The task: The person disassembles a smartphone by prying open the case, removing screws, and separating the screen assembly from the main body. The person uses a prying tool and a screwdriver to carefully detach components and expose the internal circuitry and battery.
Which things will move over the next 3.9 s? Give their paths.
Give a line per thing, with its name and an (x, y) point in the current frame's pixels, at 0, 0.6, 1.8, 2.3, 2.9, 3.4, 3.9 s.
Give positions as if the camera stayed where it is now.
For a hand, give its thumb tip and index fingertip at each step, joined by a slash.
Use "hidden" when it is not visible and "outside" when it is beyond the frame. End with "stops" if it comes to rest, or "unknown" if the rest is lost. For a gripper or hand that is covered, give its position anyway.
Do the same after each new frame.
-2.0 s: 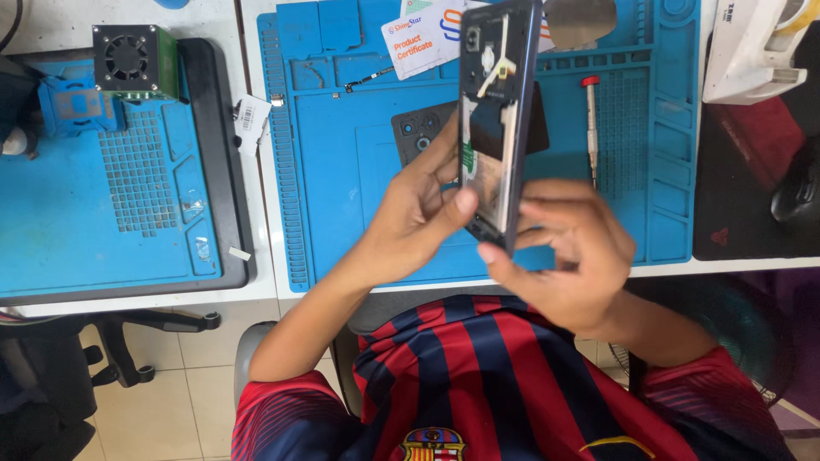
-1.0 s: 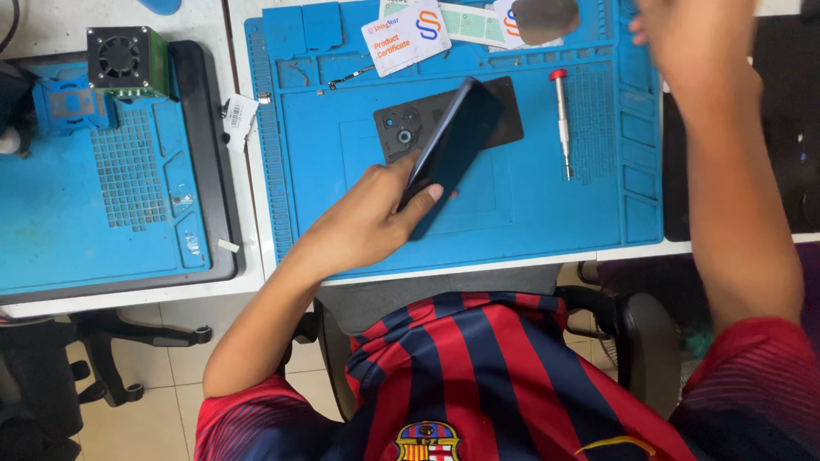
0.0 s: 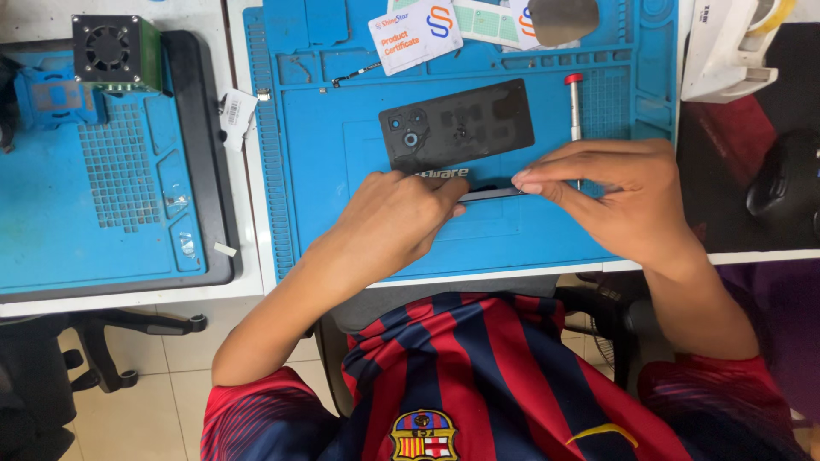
left hand: (463, 210)/(451, 200) (467, 216)/(460, 180) (464, 219)/(447, 200) (464, 218)/(442, 205) (463, 213)/(436, 205) (463, 217)/(439, 210) (461, 219)/(444, 197)
right hand: (530, 180)/(524, 172) (528, 194)/(524, 182) (528, 199)/(524, 185) (529, 196)/(530, 189) (591, 149)/(595, 148) outside/(661, 4) outside

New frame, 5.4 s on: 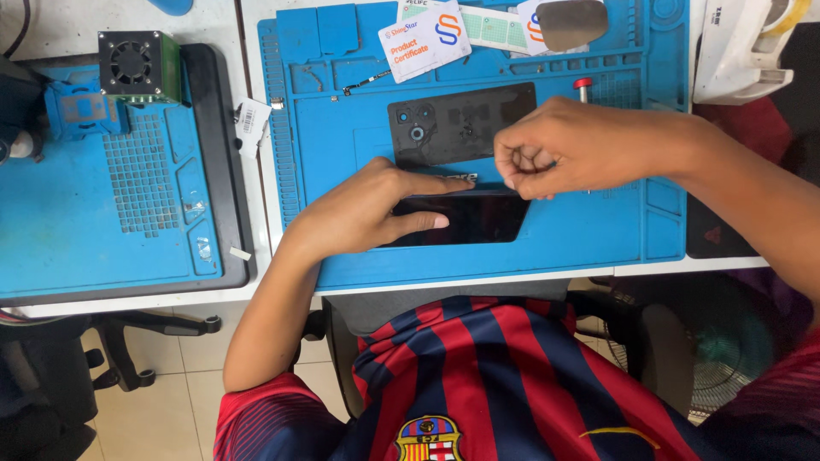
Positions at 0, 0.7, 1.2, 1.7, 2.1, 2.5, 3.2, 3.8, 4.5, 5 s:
opened smartphone body: (455, 216) (450, 217) (447, 216) (446, 216) (447, 216) (455, 205) (484, 205) (483, 198) stops
rounded thin metal pry plate: (571, 23) (571, 23) (571, 23) (571, 23) (571, 23) (571, 23) (571, 23) (580, 17) outside outside
white Product Certificate card: (545, 29) (545, 29) (545, 29) (545, 29) (545, 29) (545, 29) (545, 29) (545, 29) (676, 2) (567, 33)
thin SIM ejector pin: hidden (496, 174) (494, 171) (493, 167) (503, 113) hidden hidden hidden hidden hidden
left hand: (448, 226)/(471, 184) (446, 221)/(465, 184) (448, 222)/(466, 181) (446, 221)/(464, 181) (446, 220)/(462, 182) (446, 214)/(447, 183) (466, 223)/(468, 196) (466, 215)/(466, 191) stops
right hand: (518, 193)/(517, 188) (511, 201)/(521, 183) (497, 181)/(505, 172) (498, 149)/(502, 154) (502, 96)/(509, 97) (506, 120)/(502, 96) (557, 217)/(548, 190) (589, 35)/outside outside outside

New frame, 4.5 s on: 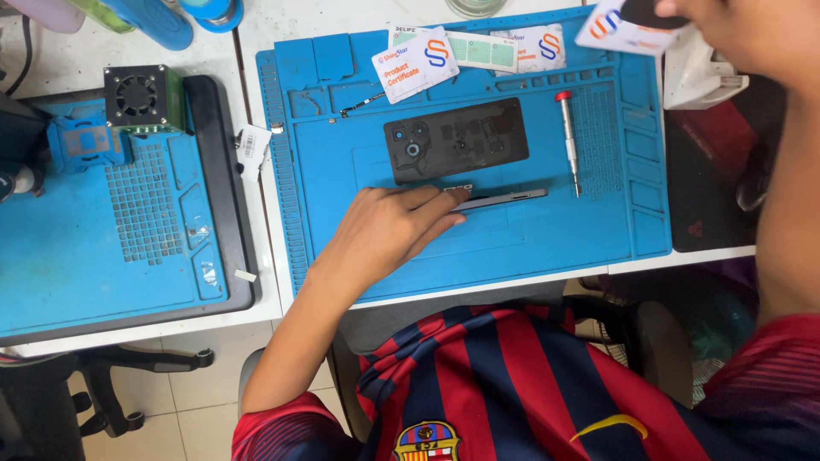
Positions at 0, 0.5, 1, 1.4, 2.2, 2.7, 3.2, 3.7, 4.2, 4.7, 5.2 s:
opened smartphone body: (471, 202) (469, 201) (472, 202) (470, 199) (492, 195) (484, 193) (474, 191) stops
rounded thin metal pry plate: (651, 10) (552, 18) (645, 60) (643, 65) (641, 80) stops
white Product Certificate card: (415, 64) (415, 64) (415, 64) (415, 64) (415, 64) (415, 64) (418, 61) (535, 41) (528, 42) stops
white Product Certificate card: (625, 26) (536, 54) (539, 43) (539, 43) (539, 43) (539, 43) (539, 43) hidden hidden hidden hidden
white and green RELIFE strip: (471, 50) (471, 50) (471, 50) (471, 50) (471, 50) (471, 50) (471, 50) (471, 50) (450, 40) (385, 50) (395, 62)
right hand: (653, 3)/(659, 6) (569, 16)/(579, 17) (634, 73)/(659, 29) (633, 68)/(659, 37) (450, 54)/outside (441, 48)/outside (439, 81)/(405, 17) (543, 73)/outside (452, 66)/(442, 23) (408, 65)/(392, 47) (515, 25)/(510, 20)

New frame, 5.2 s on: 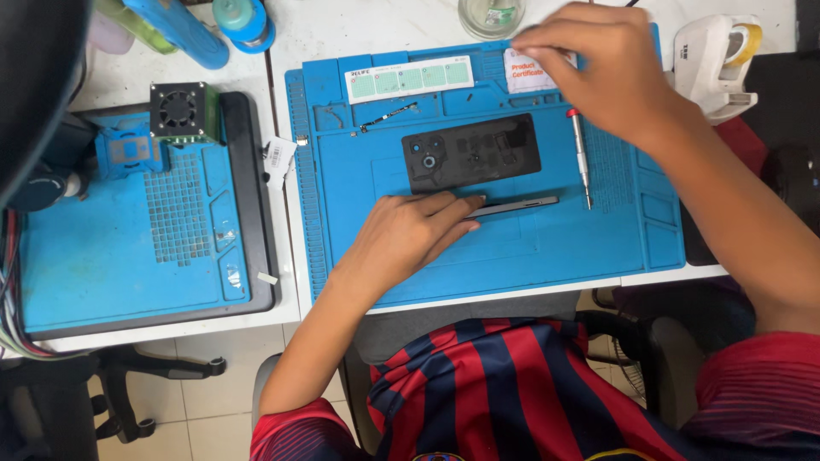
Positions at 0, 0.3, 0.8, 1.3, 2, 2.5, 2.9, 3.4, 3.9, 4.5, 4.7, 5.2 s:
small grey prying pick: hidden hidden hidden (553, 195) (540, 200) (532, 220) (534, 221) (534, 215) (523, 223) (513, 217) (514, 217) (526, 223)
right hand: (528, 49)/(524, 44) (531, 170)/(533, 162) (561, 191)/(561, 182) (555, 201)/(556, 178) (541, 209)/(536, 193) (530, 230)/(536, 220) (533, 223)/(548, 217) (533, 217)/(542, 204) (524, 226)/(536, 222) (510, 228)/(514, 217) (513, 228)/(519, 217) (526, 228)/(524, 224)

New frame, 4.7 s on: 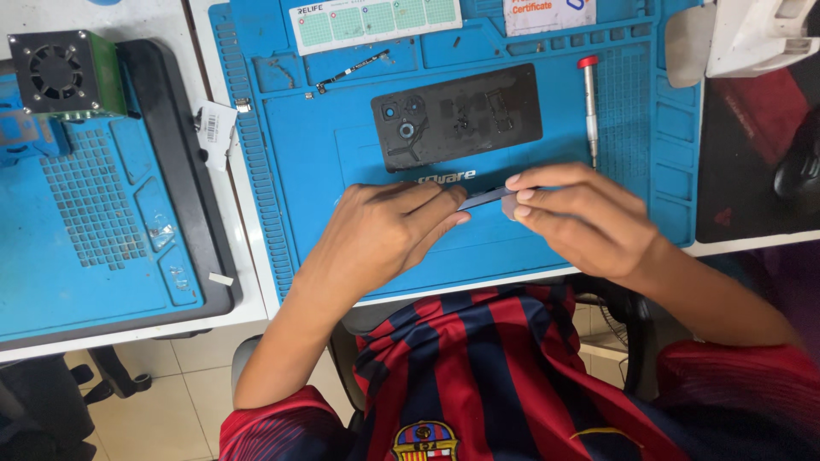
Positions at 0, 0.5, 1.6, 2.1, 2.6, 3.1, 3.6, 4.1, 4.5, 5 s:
opened smartphone body: (484, 197) (488, 201) (485, 217) (481, 225) (482, 233) (483, 232) (493, 225) (483, 203) (482, 205) (477, 200)
small grey prying pick: (510, 206) (525, 210) hidden hidden hidden hidden (542, 241) (520, 208) (502, 214) (499, 205)
left hand: (465, 224)/(456, 199) (467, 226)/(459, 203) (456, 262)/(487, 255) (454, 281)/(484, 266) (449, 282)/(478, 268) (450, 284)/(482, 267) (473, 249)/(466, 225) (467, 228)/(457, 207) (469, 228)/(458, 210) (468, 223)/(450, 202)
right hand: (508, 217)/(517, 208) (525, 215)/(523, 213) (540, 233)/(574, 276) (532, 265)/(565, 285) (514, 277)/(573, 291) (517, 274)/(576, 295) (532, 232)/(544, 237) (527, 201)/(524, 202) (505, 216)/(502, 207) (496, 206)/(495, 204)

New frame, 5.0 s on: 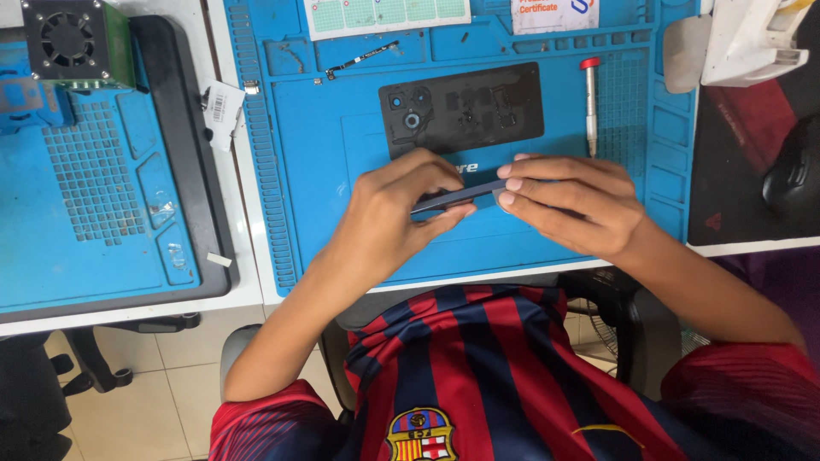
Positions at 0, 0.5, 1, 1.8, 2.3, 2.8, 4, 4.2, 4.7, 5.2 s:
opened smartphone body: (480, 191) (485, 196) (489, 196) (494, 189) (524, 196) (520, 189) (510, 204) (516, 203) (510, 199) (503, 209)
small grey prying pick: (501, 197) (486, 208) (487, 207) (488, 206) (487, 208) (487, 211) hidden hidden hidden hidden
left hand: (471, 213)/(455, 192) (475, 214)/(449, 200) (469, 216)/(446, 198) (461, 208)/(446, 191) (476, 210)/(475, 193) (489, 209)/(482, 186) (480, 228)/(471, 198) (477, 222)/(469, 201) (478, 217)/(471, 202) (472, 224)/(467, 207)
right hand: (498, 199)/(497, 196) (497, 204)/(488, 201) (481, 219)/(475, 208) (485, 204)/(490, 200) (480, 219)/(477, 212) (489, 208)/(494, 202) (470, 230)/(498, 232) (466, 227)/(477, 232) (470, 226)/(497, 217) (472, 232)/(500, 229)

